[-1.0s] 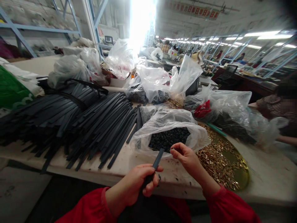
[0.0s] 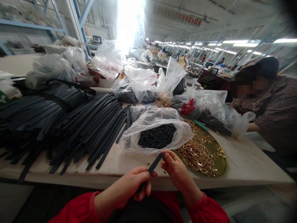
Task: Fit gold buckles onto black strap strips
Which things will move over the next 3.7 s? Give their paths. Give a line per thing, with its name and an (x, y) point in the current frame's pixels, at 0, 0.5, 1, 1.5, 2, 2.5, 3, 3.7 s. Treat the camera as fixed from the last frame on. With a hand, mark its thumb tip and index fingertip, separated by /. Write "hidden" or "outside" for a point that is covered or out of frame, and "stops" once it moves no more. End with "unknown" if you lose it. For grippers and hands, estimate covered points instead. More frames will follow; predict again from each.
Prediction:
black strap strip: (151, 170) (152, 172) (152, 168) (150, 172) (149, 177) (146, 195) (151, 171) (151, 175)
small black keeper loop: (164, 156) (166, 156) (164, 161) hidden hidden hidden (159, 169) (154, 175)
left hand: (151, 174)/(157, 175) (151, 176)/(158, 179) (150, 169)/(149, 179) (147, 172)/(149, 179) (147, 178)/(154, 178) (151, 190)/(158, 184) (151, 171)/(149, 180) (152, 178)/(151, 187)
right hand: (166, 154)/(163, 153) (168, 155)/(168, 155) (166, 160)/(165, 156) (163, 162)/(162, 161) (161, 166)/(161, 164) (160, 168)/(159, 166) (161, 168)/(159, 165) (156, 175)/(158, 177)

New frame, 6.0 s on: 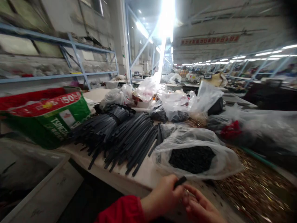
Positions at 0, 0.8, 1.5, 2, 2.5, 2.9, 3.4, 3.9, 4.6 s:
black strap strip: (178, 183) (187, 190) (186, 191) (186, 193) (186, 195) (186, 196) (187, 194) (191, 196) (186, 179)
gold buckle: (187, 193) (192, 189) (189, 191) (187, 194) (188, 194) (188, 195) (187, 195) (187, 193) hidden
left hand: (180, 186)/(182, 191) (188, 193)/(189, 200) (186, 193)/(187, 202) (186, 195)/(187, 206) (188, 199)/(191, 206) (191, 199)/(187, 205) (187, 195)/(186, 203) (189, 194)/(185, 201) (187, 179)/(187, 186)
right hand: (186, 197)/(182, 187) (194, 187)/(193, 186) (193, 188)/(189, 187) (190, 192)/(190, 191) (192, 191)/(188, 191) (194, 195)/(190, 200) (191, 193)/(189, 197) (189, 198)/(191, 201) (201, 164)/(199, 163)

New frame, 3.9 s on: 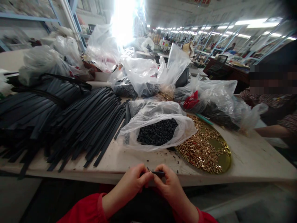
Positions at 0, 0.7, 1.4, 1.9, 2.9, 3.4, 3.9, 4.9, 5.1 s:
black strap strip: (155, 173) (150, 160) (154, 147) (158, 149) (153, 166) (150, 175) (149, 173) (152, 190) (151, 190)
gold buckle: (151, 172) hidden hidden hidden hidden (154, 177) (160, 171) hidden hidden
small black keeper loop: hidden (165, 136) (158, 145) (161, 149) hidden hidden (154, 173) (153, 189) (152, 190)
left hand: (153, 173)/(149, 180) (151, 160)/(152, 165) (155, 148)/(155, 152) (157, 151)/(159, 155) (151, 169)/(154, 159) (151, 175)/(150, 174) (156, 175)/(153, 175) (157, 194)/(153, 192) (156, 195)/(153, 194)
right hand: (153, 175)/(155, 177) (166, 138)/(164, 138) (160, 146)/(159, 143) (164, 146)/(161, 141) (166, 160)/(156, 163) (154, 175)/(153, 176) (159, 169)/(160, 174) (156, 183)/(158, 186) (154, 187)/(157, 189)

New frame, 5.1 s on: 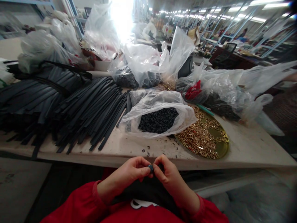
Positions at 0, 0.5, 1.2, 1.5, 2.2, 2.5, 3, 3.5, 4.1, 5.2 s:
black strap strip: (150, 168) (150, 167) (151, 167) (150, 168) (150, 171) (151, 173) (140, 147) (135, 147) stops
black strap strip: hidden hidden hidden hidden hidden hidden (119, 119) (120, 113) (115, 138) (141, 148)
gold buckle: hidden hidden (161, 163) hidden hidden hidden hidden hidden hidden (164, 146)
small black keeper loop: (151, 168) (151, 166) (152, 166) (150, 167) (153, 171) hidden hidden hidden hidden (160, 146)
left hand: (155, 170)/(152, 171) (155, 168)/(151, 171) (155, 169)/(153, 170) (153, 170)/(152, 170) (153, 176)/(154, 177) (152, 178)/(153, 186) (140, 146)/(139, 148) (119, 118)/(116, 116) (119, 132)/(120, 134) (145, 146)/(148, 146)
right hand: (153, 166)/(156, 168) (153, 164)/(156, 166) (155, 163)/(156, 165) (154, 167)/(153, 169) (158, 169)/(153, 169) (156, 174)/(151, 171) (159, 145)/(160, 147) (158, 148)/(159, 144) (165, 141)/(165, 136) (157, 124)/(156, 123)

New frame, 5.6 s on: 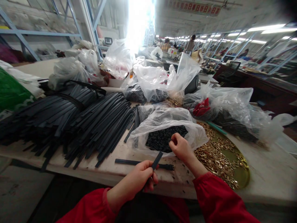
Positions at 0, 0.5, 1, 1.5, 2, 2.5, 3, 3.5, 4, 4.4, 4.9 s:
black strap strip: (152, 168) (153, 160) (148, 161) (150, 166) (157, 169) (157, 178) (167, 179) (171, 171) (165, 167) (152, 172) (156, 173)
gold buckle: hidden hidden hidden hidden hidden hidden hidden hidden (184, 160) (159, 177) (158, 171)
small black keeper loop: (171, 140) (164, 149) (158, 164) (157, 170) (163, 165) (159, 177) hidden hidden hidden hidden hidden
left hand: (154, 170)/(159, 168) (154, 162)/(158, 163) (156, 157)/(156, 165) (158, 172)/(155, 176) (159, 173)/(157, 188) (159, 181)/(158, 194) (167, 181)/(164, 179) (174, 172)/(168, 179) (167, 170)/(166, 175) (158, 174)/(155, 180) (159, 176)/(159, 185)
right hand: (172, 142)/(171, 142) (165, 152)/(167, 152) (160, 166)/(160, 167) (157, 172)/(160, 174) (167, 164)/(168, 167) (159, 181)/(159, 177) (161, 184)/(161, 178) (206, 148)/(201, 149) (185, 158)/(184, 159) (159, 175)/(161, 170) (162, 172)/(162, 173)

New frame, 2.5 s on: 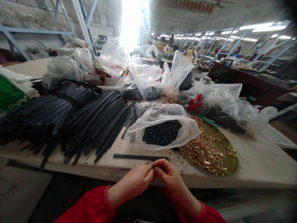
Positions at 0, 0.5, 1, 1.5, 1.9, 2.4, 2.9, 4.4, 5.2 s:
black strap strip: (152, 167) (161, 168) (163, 161) (159, 157) (147, 161) (151, 163) (154, 165) (152, 151) (150, 164)
gold buckle: hidden hidden hidden (177, 151) (154, 166) (153, 161) (167, 159) hidden hidden
small black keeper loop: hidden hidden hidden hidden hidden hidden hidden (169, 137) (157, 160)
left hand: (154, 170)/(153, 182) (161, 170)/(159, 169) (167, 161)/(163, 168) (161, 159)/(161, 164) (153, 163)/(151, 170) (154, 165)/(154, 174) (155, 167)/(152, 172) (153, 153)/(154, 154) (154, 165)/(154, 169)
right hand: (154, 169)/(154, 167) (156, 172)/(156, 168) (198, 140)/(194, 141) (178, 148)/(177, 150) (153, 164)/(155, 160) (156, 162)/(157, 163) (158, 164)/(156, 169) (170, 139)/(168, 141) (153, 163)/(158, 163)

